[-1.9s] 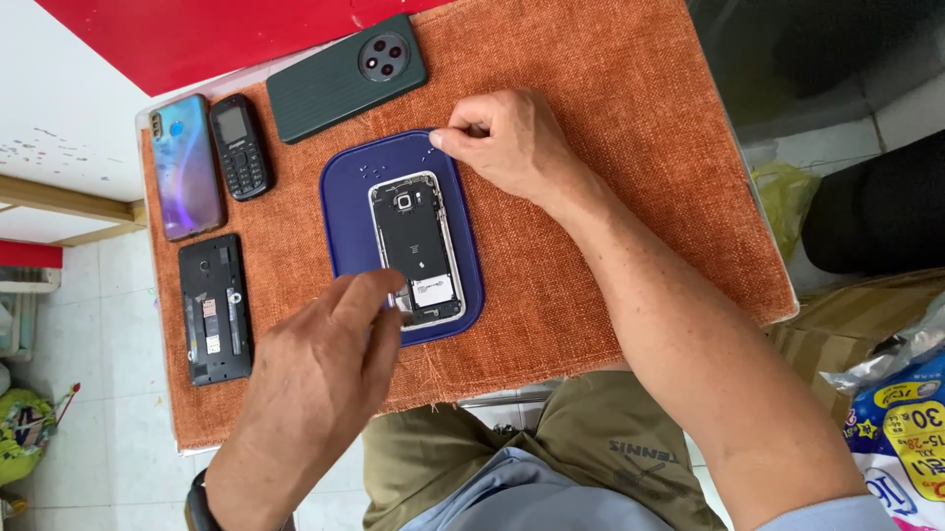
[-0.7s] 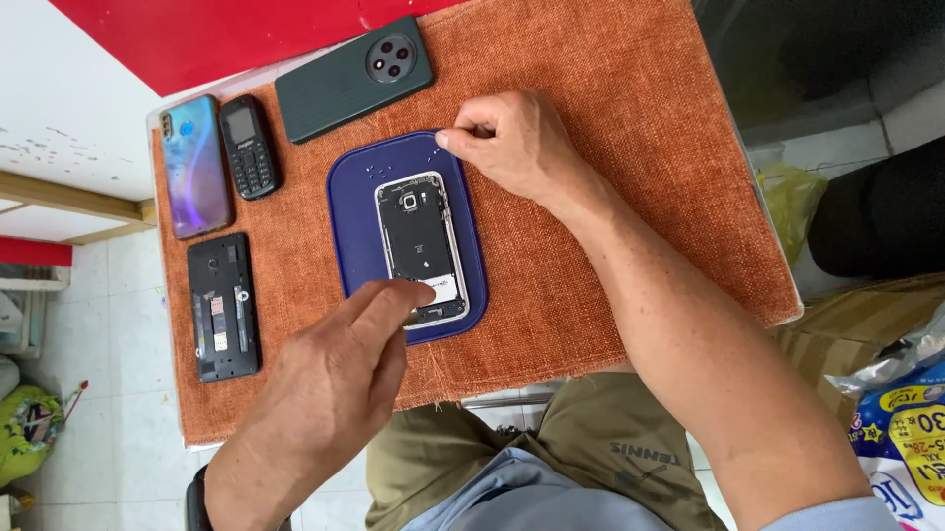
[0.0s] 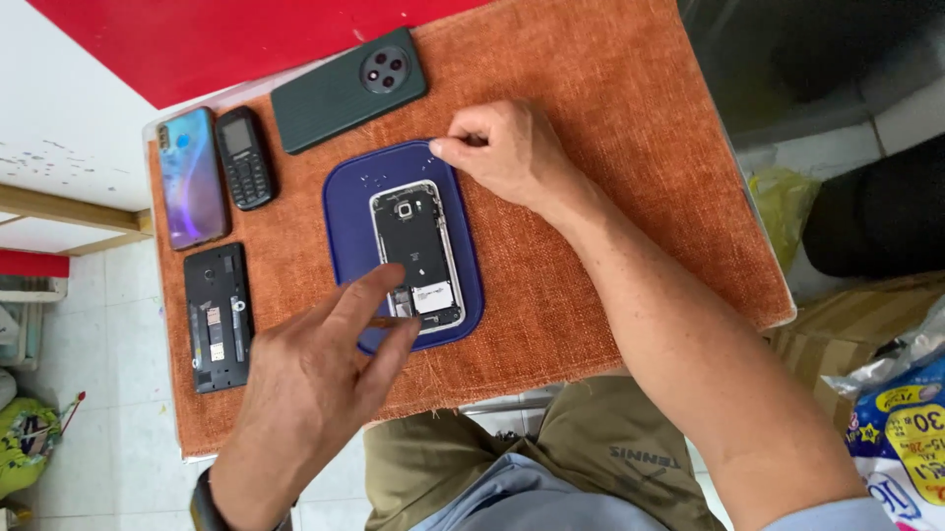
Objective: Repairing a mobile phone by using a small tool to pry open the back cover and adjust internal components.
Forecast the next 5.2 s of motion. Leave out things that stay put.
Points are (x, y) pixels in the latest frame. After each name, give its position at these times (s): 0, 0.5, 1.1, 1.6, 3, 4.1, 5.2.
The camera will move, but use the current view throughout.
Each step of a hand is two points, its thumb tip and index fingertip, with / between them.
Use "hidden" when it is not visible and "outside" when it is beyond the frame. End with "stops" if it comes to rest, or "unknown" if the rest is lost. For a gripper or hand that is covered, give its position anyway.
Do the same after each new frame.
small precision screwdriver: (385, 322) (387, 325) (389, 329) hidden (358, 335) (362, 168) (380, 330)
left hand: (412, 323)/(398, 269) (396, 333)/(397, 291) (398, 341)/(403, 281) (405, 327)/(394, 278) (397, 320)/(384, 280) (385, 145)/(364, 109) (420, 324)/(405, 271)
right hand: (437, 147)/(462, 165) (437, 145)/(460, 161) (436, 145)/(459, 162) (437, 145)/(458, 162) (435, 145)/(458, 162) (418, 167)/(411, 158) (427, 222)/(486, 205)

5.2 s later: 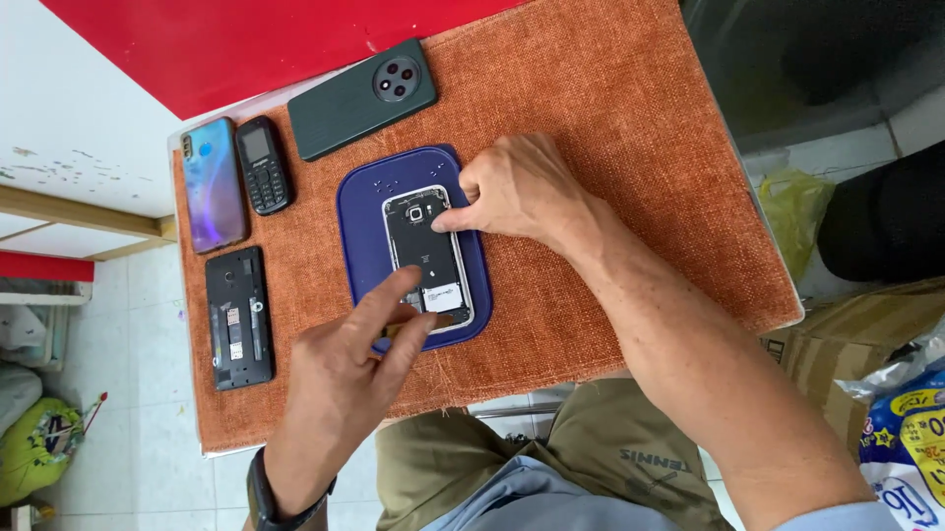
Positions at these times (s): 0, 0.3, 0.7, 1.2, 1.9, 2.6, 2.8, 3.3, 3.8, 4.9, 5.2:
small precision screwdriver: (390, 330) (401, 324) (402, 323) (418, 322) (417, 318) (425, 324) (421, 325) (420, 330) (421, 325) (428, 310) (430, 316)
left hand: (429, 324)/(414, 274) (435, 316)/(426, 270) (437, 317)/(429, 271) (450, 318)/(457, 268) (446, 319)/(450, 265) (452, 327)/(460, 275) (451, 327)/(457, 273) (449, 329)/(457, 279) (456, 314)/(463, 269) (457, 309)/(465, 268) (454, 296)/(447, 265)

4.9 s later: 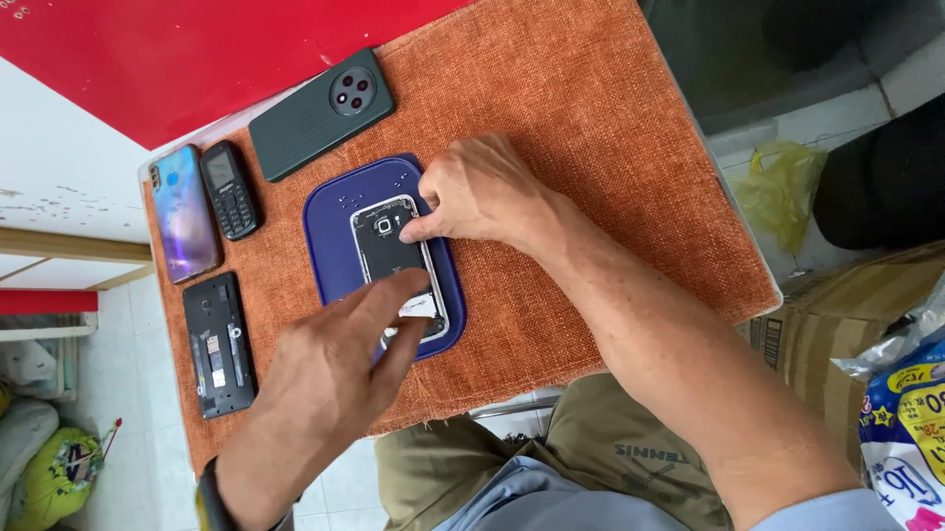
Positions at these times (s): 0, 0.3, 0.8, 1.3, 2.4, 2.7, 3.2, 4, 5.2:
left hand: (421, 323)/(425, 281) (419, 310)/(409, 279) (420, 331)/(443, 293) (424, 313)/(412, 270) (423, 324)/(421, 291) (427, 334)/(430, 289) (425, 318)/(411, 269) (418, 324)/(412, 290) (425, 324)/(433, 293)

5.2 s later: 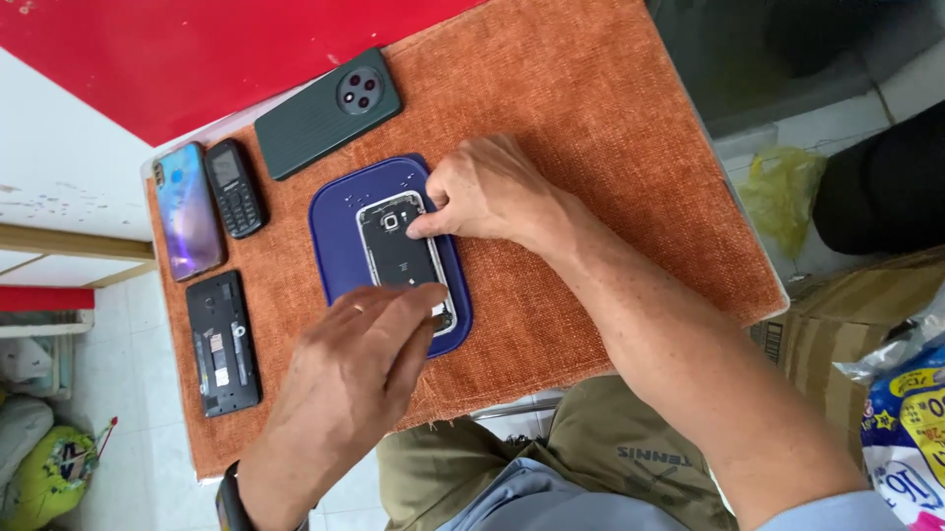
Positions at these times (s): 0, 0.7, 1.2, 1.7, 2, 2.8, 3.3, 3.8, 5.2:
left hand: (432, 324)/(441, 293) (431, 333)/(445, 297) (436, 319)/(425, 283) (432, 329)/(449, 285) (424, 315)/(412, 285) (430, 323)/(449, 283) (433, 326)/(446, 283) (437, 320)/(438, 274) (426, 338)/(440, 289)

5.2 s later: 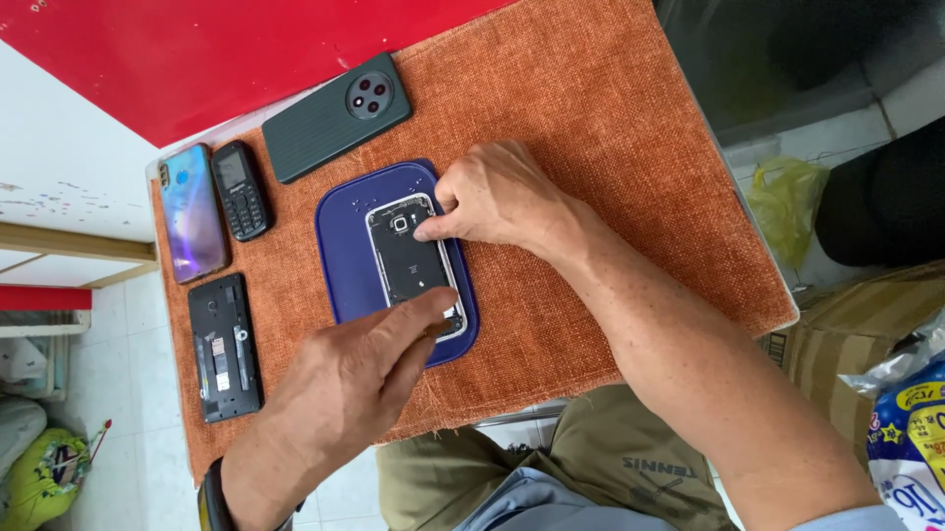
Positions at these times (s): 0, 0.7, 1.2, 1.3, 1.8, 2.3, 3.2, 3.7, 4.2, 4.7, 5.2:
left hand: (434, 346)/(449, 297) (436, 336)/(453, 286) (457, 318)/(447, 268) (450, 331)/(475, 280) (441, 323)/(460, 278) (453, 304)/(446, 270) (447, 337)/(467, 289) (449, 309)/(444, 273) (441, 335)/(469, 289) (443, 313)/(444, 282) (438, 336)/(463, 285)

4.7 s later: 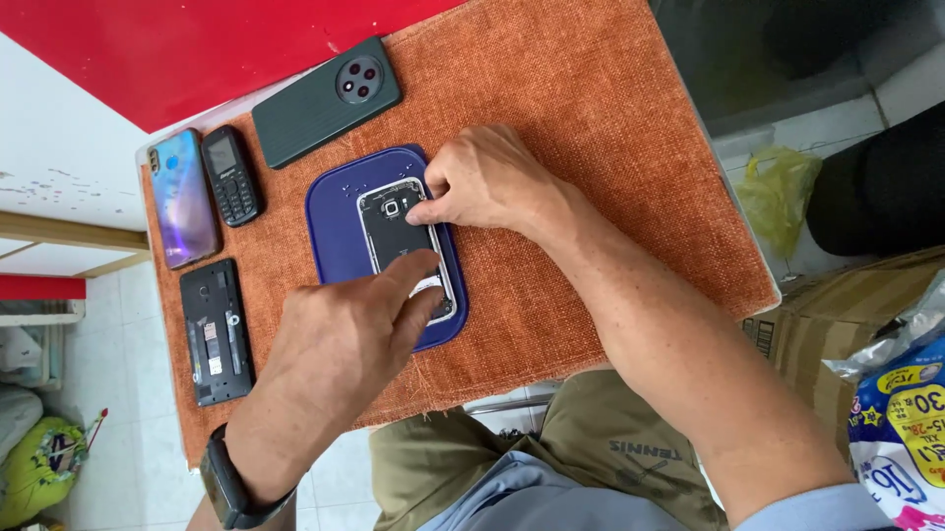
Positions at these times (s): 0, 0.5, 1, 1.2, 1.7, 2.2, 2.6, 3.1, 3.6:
left hand: (433, 296)/(433, 266) (427, 318)/(451, 268) (431, 306)/(432, 267) (424, 323)/(456, 270) (426, 332)/(454, 283) (427, 305)/(430, 261) (431, 301)/(427, 258) (424, 323)/(458, 271) (435, 301)/(435, 259)

